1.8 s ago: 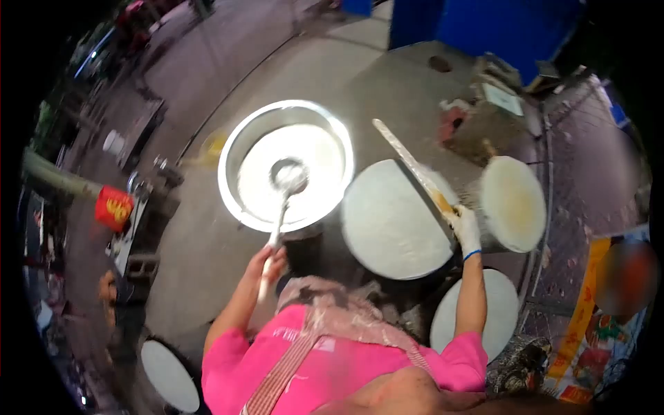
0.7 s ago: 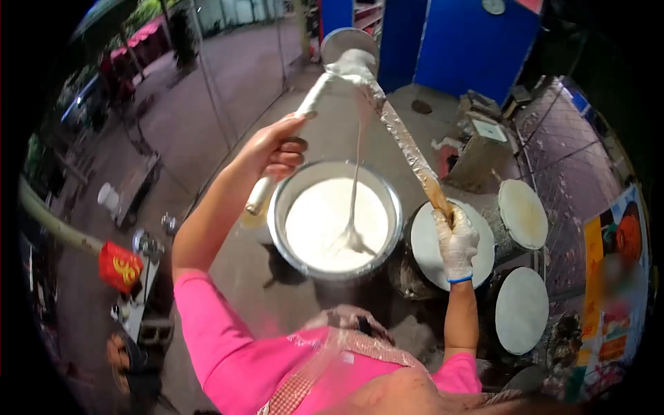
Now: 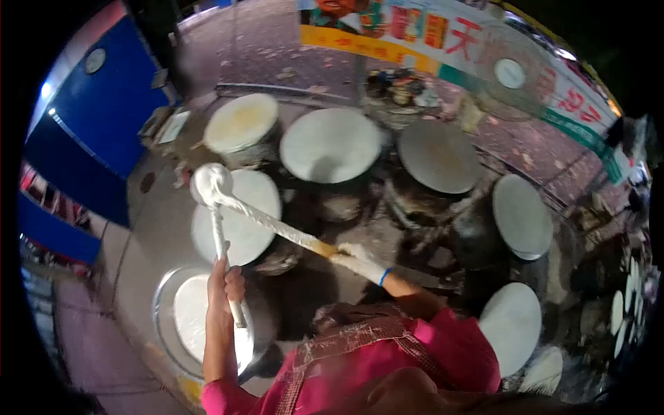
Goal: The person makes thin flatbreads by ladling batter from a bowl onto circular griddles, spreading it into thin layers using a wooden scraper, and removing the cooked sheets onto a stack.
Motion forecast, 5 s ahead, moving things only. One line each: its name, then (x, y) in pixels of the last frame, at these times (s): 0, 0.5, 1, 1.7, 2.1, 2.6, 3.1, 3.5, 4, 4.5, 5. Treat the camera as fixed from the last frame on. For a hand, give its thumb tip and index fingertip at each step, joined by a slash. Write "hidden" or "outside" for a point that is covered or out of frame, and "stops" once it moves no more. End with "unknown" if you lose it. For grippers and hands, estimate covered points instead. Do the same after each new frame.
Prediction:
metal ladle with white handle: (218, 226) (443, 137) (445, 128) (385, 156) (381, 160) (378, 167) (382, 185) (376, 190) (364, 204) (359, 216) (344, 223)
long wooden scraper: (285, 231) (500, 191) (500, 155) (455, 149) (442, 140) (477, 143) (451, 140) (445, 141) (438, 158) (444, 159) (461, 188)
left hand: (220, 259)/(226, 259) (436, 150)/(438, 153) (432, 144)/(438, 129) (377, 181)/(376, 163) (373, 186)/(372, 170) (374, 197)/(367, 181) (384, 207)/(380, 203) (375, 205)/(376, 209) (366, 222)/(364, 222) (369, 242)/(362, 235) (351, 251)/(346, 244)
right hand: (332, 259)/(337, 256) (507, 235)/(508, 236) (489, 191)/(486, 190) (452, 173)/(452, 175) (450, 170)/(448, 171) (491, 163)/(487, 165) (471, 167)/(469, 166) (470, 165)/(467, 166) (472, 179)/(469, 180) (478, 172)/(475, 170) (502, 200)/(505, 205)

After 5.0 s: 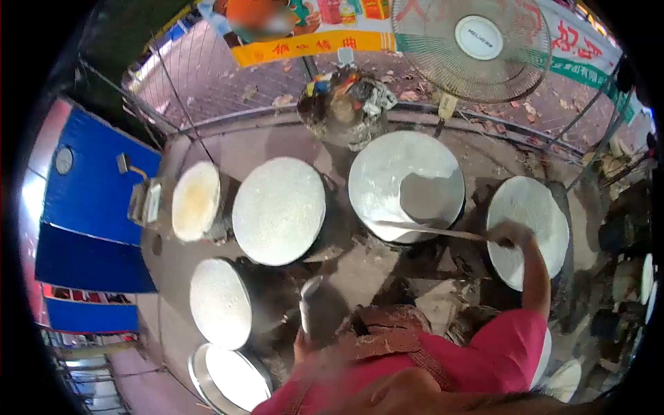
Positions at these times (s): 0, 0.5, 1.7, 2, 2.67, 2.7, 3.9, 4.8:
metal ladle with white handle: (304, 308) (282, 317) (307, 306) (326, 295) (304, 297) (302, 296) (369, 244) (398, 313)
long wooden scraper: (436, 231) (378, 246) (430, 234) (421, 237) (457, 207) (446, 216) (411, 240) (470, 240)
left hand: (314, 338)/(311, 328) (286, 353)/(284, 336) (304, 341)/(306, 334) (321, 332)/(315, 339) (306, 329)/(301, 334) (304, 328)/(297, 334) (366, 263)/(364, 267) (384, 325)/(375, 336)
right hand: (492, 239)/(496, 243) (390, 292)/(399, 287) (431, 278)/(435, 277) (439, 286)/(438, 276) (444, 252)/(442, 247) (442, 256)/(440, 250) (420, 283)/(425, 280) (489, 289)/(497, 288)

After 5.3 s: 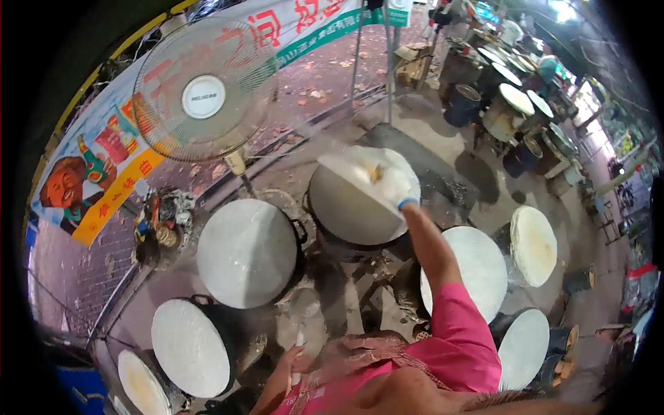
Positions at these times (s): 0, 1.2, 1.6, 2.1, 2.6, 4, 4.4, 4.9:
metal ladle with white handle: (302, 327) (398, 322) (386, 385) outside outside (286, 403) (360, 207) (356, 169)
long wooden scraper: (340, 154) (573, 274) (490, 212) outside outside (351, 382) (445, 234) (406, 183)
thin round flatbread: (373, 178) (534, 246) stops
left hand: (300, 348)/(301, 354) (401, 330)/(401, 339) (392, 400)/(397, 411) outside outside (285, 410)/(293, 414) (363, 226)/(360, 221) (344, 192)/(349, 171)
right hand: (373, 178)/(383, 172) (551, 284)/(549, 290) (501, 251)/(501, 247) outside outside (385, 384)/(383, 371) (466, 280)/(469, 267) (410, 231)/(412, 224)

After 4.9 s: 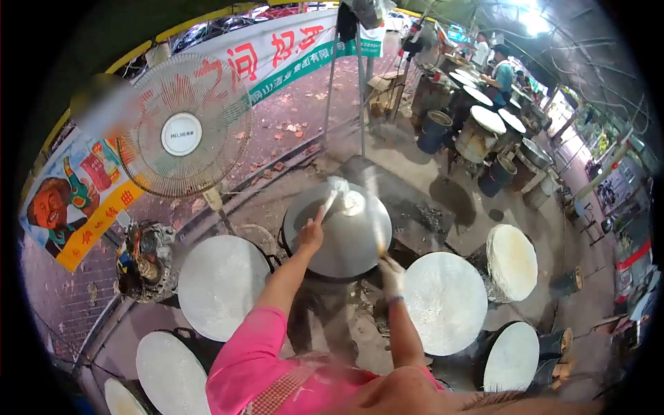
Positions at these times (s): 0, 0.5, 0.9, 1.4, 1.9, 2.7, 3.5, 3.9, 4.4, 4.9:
metal ladle with white handle: (327, 204) (279, 241) (267, 265) (269, 270) (262, 298) (260, 306) (249, 329) (238, 334) (232, 348) (240, 340)
long wooden scraper: (376, 216) (366, 214) (369, 227) (335, 225) (356, 218) (340, 230) (330, 251) (349, 281) (321, 290) (355, 276)
left hand: (317, 227)/(320, 207) (272, 276)/(270, 254) (259, 297)/(258, 274) (271, 307)/(263, 286) (274, 335)/(261, 320) (280, 340)/(267, 325) (272, 364)/(254, 349) (250, 375)/(237, 353) (247, 391)/(238, 372) (246, 378)/(252, 366)
right hand: (383, 262)/(384, 255) (375, 247)/(374, 246) (369, 258)/(367, 257) (361, 253)/(362, 256) (385, 232)/(382, 235) (378, 233)/(373, 229) (383, 248)/(384, 249) (366, 322)/(367, 317) (337, 313)/(344, 305) (365, 307)/(367, 302)

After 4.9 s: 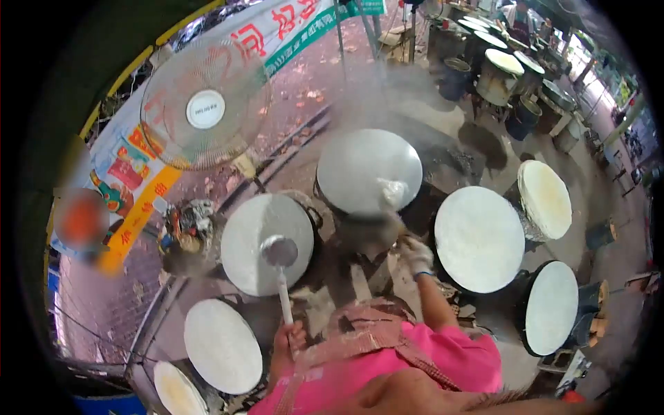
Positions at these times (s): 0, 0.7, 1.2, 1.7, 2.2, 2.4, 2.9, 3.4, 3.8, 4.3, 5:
metal ladle with white handle: (282, 283) (296, 268) (293, 274) (285, 279) (298, 271) (303, 244) (344, 198) (322, 247) (301, 331) outside outside
long wooden scraper: (390, 213) (405, 237) (375, 170) (418, 166) (407, 152) (394, 184) (406, 221) (356, 217) (322, 245) (270, 387) outside
left hand: (289, 322)/(294, 309) (298, 299)/(294, 309) (297, 304)/(295, 313) (294, 311)/(294, 297) (300, 296)/(298, 306) (306, 265)/(301, 275) (355, 208)/(347, 208) (320, 260)/(331, 260) (319, 356)/(324, 344) outside outside
right hand: (403, 243)/(404, 238) (411, 250)/(413, 243) (396, 197)/(400, 198) (421, 200)/(415, 200) (421, 189)/(422, 187) (420, 206)/(421, 203) (417, 238)/(419, 237) (396, 261)/(399, 248) (356, 260)/(359, 251) (303, 375)/(300, 365) (284, 397)/(275, 403)

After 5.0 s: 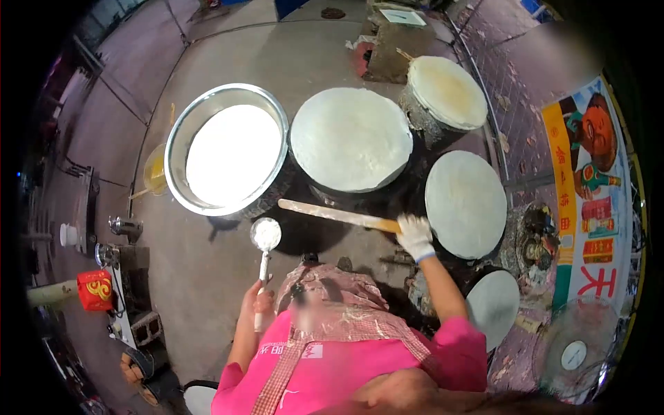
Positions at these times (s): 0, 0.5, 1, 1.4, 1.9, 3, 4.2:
metal ladle with white handle: (265, 265) (232, 287) (270, 247) (275, 210) (229, 185) (72, 104) (311, 128)
long wooden scraper: (342, 216) (307, 145) (475, 12) (496, 117) (367, 73) (167, 61) (407, 197)
thin round flatbread: (351, 139) (347, 131) (414, 41) (444, 97) (448, 90) stops
left hand: (258, 281)/(271, 276) (232, 303)/(239, 295) (268, 262)/(278, 251) (270, 226)/(286, 218) (232, 209)/(239, 211) (70, 121)/(78, 110) (297, 143)/(295, 150)
right hand: (400, 232)/(402, 216) (374, 128)/(372, 123) (465, 47)/(467, 49) (474, 120)/(475, 121) (401, 101)/(403, 99) (207, 91)/(214, 78) (402, 261)/(409, 259)

